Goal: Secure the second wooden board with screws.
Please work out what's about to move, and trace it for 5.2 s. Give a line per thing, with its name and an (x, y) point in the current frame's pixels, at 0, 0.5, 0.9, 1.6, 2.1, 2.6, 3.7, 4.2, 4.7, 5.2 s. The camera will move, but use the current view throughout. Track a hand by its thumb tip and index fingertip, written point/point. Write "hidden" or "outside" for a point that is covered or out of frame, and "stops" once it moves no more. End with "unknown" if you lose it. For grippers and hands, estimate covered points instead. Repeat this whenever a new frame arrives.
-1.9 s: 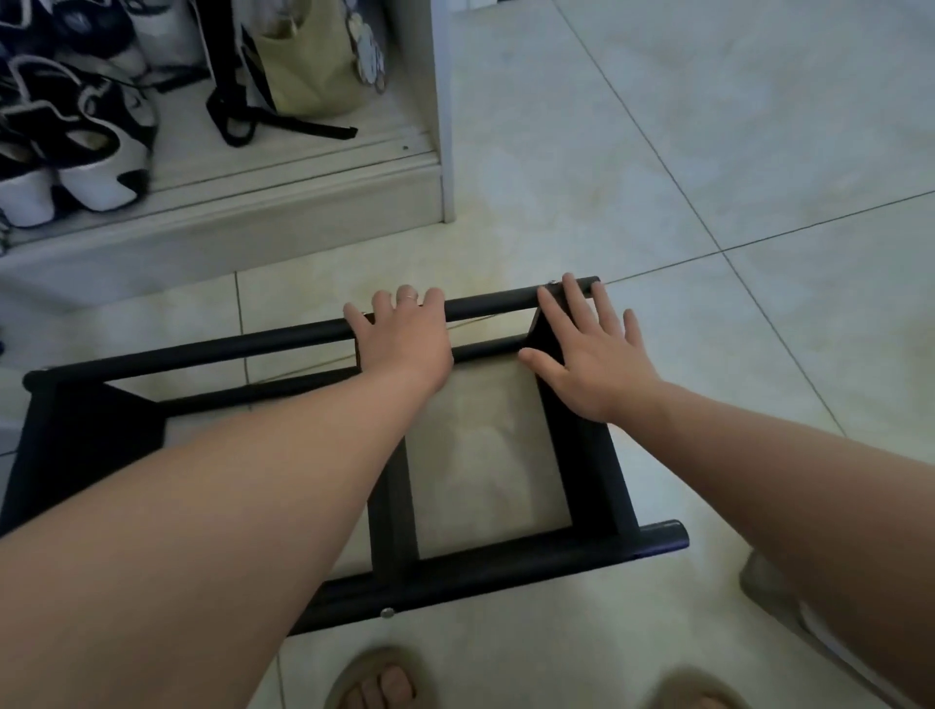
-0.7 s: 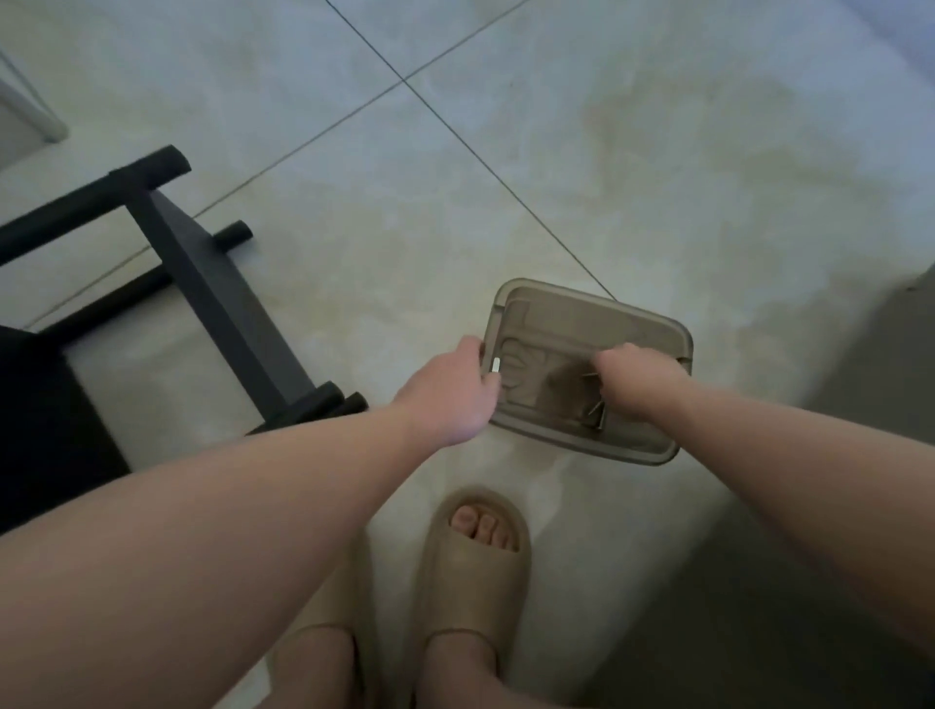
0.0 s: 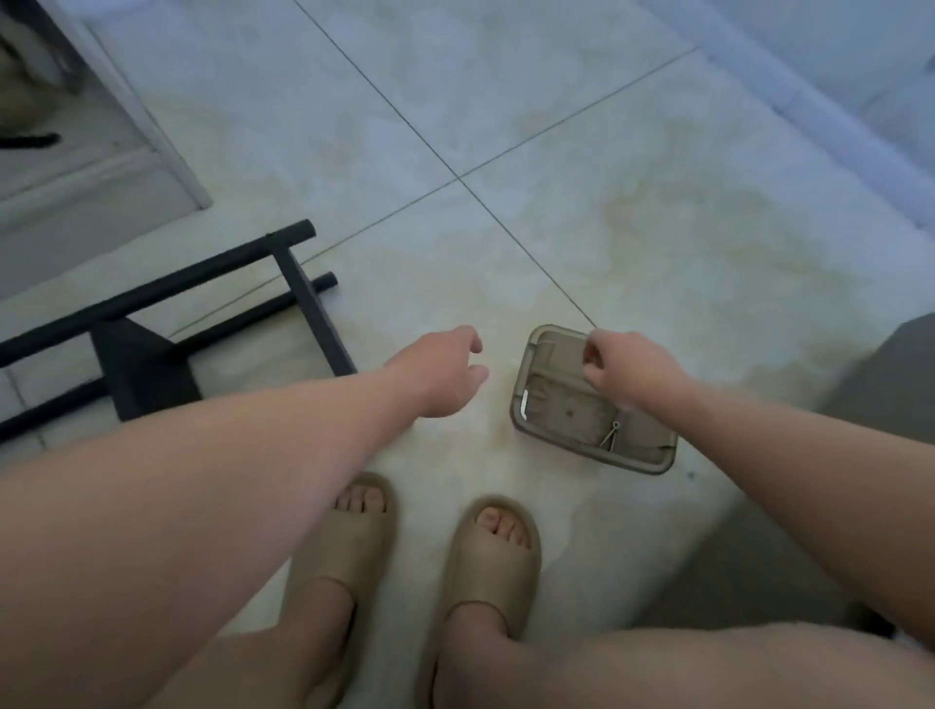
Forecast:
black shelf rack: (146, 365) (146, 365) (148, 392) (132, 395) (138, 395) (139, 399) (147, 404) (317, 316) stops
translucent gray plastic container: (592, 406) (592, 406) (592, 406) (592, 406) (592, 406) (592, 406) (592, 406) (592, 406) (604, 392) (595, 394)
left hand: (483, 364)/(474, 346) (323, 368)/(323, 382) (349, 360)/(354, 390) (357, 388)/(357, 416) (358, 390)/(359, 417) (358, 391)/(359, 417) (344, 366)/(333, 384) (504, 364)/(495, 345) (536, 405)/(532, 393) (534, 402)/(535, 390)
right hand: (591, 364)/(590, 364) (421, 375)/(399, 391) (368, 429)/(358, 422) (378, 442)/(380, 432) (371, 439)/(378, 432) (362, 434)/(368, 433) (353, 419)/(388, 416) (546, 405)/(552, 365) (621, 410)/(622, 403) (631, 409)/(621, 414)

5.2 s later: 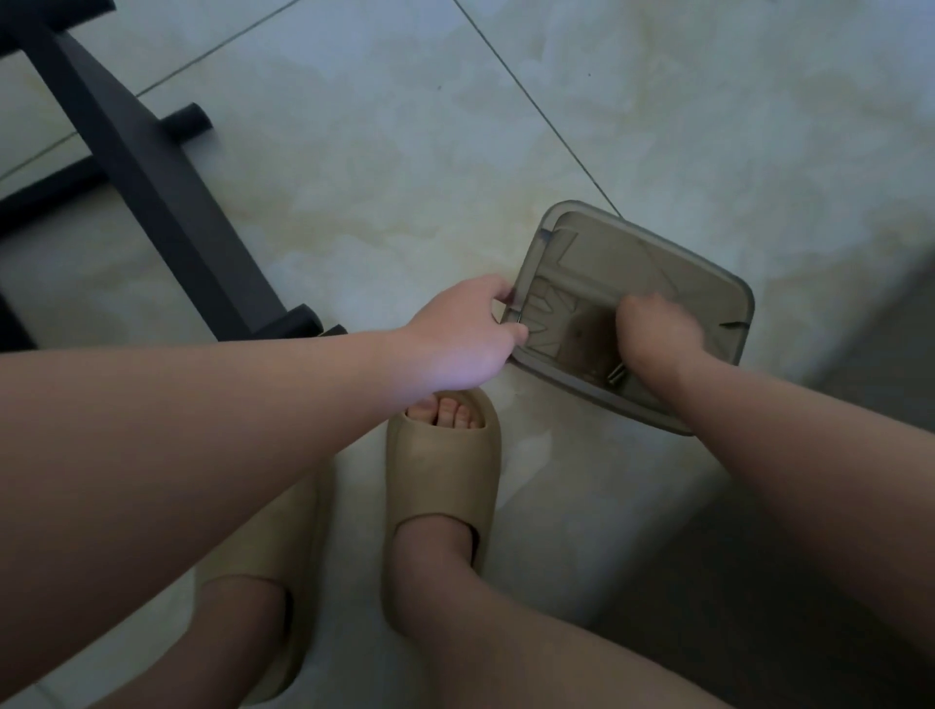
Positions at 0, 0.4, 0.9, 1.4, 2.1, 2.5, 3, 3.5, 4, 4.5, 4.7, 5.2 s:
black shelf rack: (124, 183) (124, 183) (124, 183) (124, 183) outside outside outside outside outside outside outside outside
translucent gray plastic container: (625, 314) (400, 319) stops
small metal nut: hidden hidden (308, 260) hidden hidden hidden (203, 426) hidden hidden hidden hidden hidden
left hand: (526, 323)/(528, 304) (518, 304)/(500, 294) (261, 185)/(341, 270) (128, 233)/(161, 271) (247, 358)/(258, 391) (254, 377)/(206, 418) (203, 434)/(245, 403) (228, 404)/(244, 409) (279, 421)/(283, 421) (287, 451)/(292, 445) (297, 450)/(305, 445) (293, 446)/(302, 449)
right hand: (653, 323)/(636, 328) (612, 316)/(618, 314) (321, 274)/(312, 243) (247, 334)/(274, 295) (285, 480)/(351, 445) (275, 483)/(215, 284) (264, 501)/(211, 319) (265, 500)/(213, 320) (257, 503)/(212, 319) stops

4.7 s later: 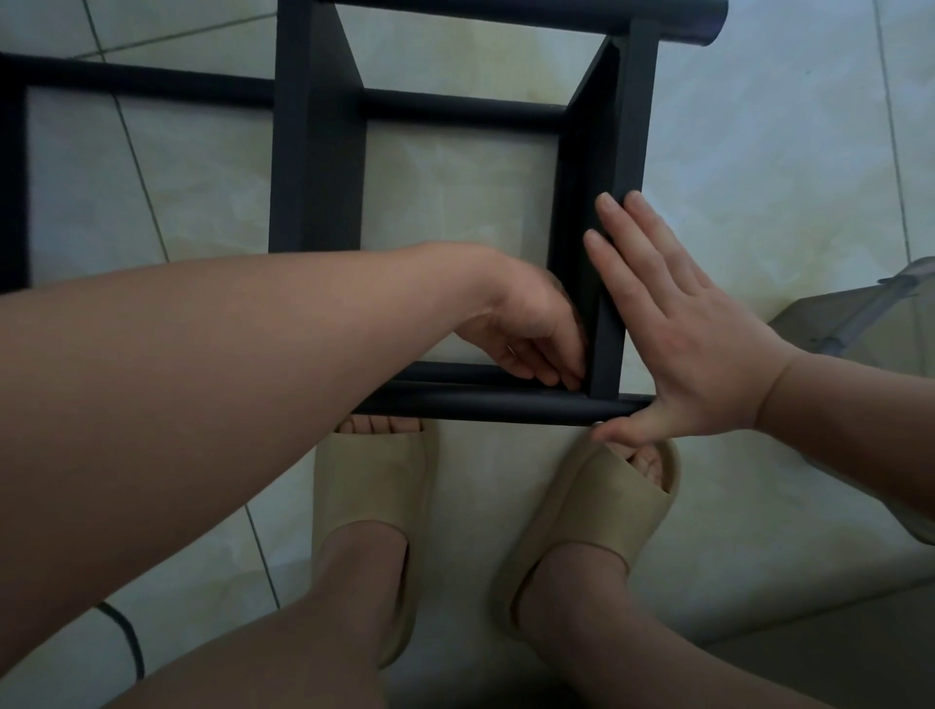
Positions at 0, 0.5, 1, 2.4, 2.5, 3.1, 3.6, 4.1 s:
black shelf rack: (317, 197) (328, 189) (337, 182) (342, 180) (341, 179) (347, 166) stops

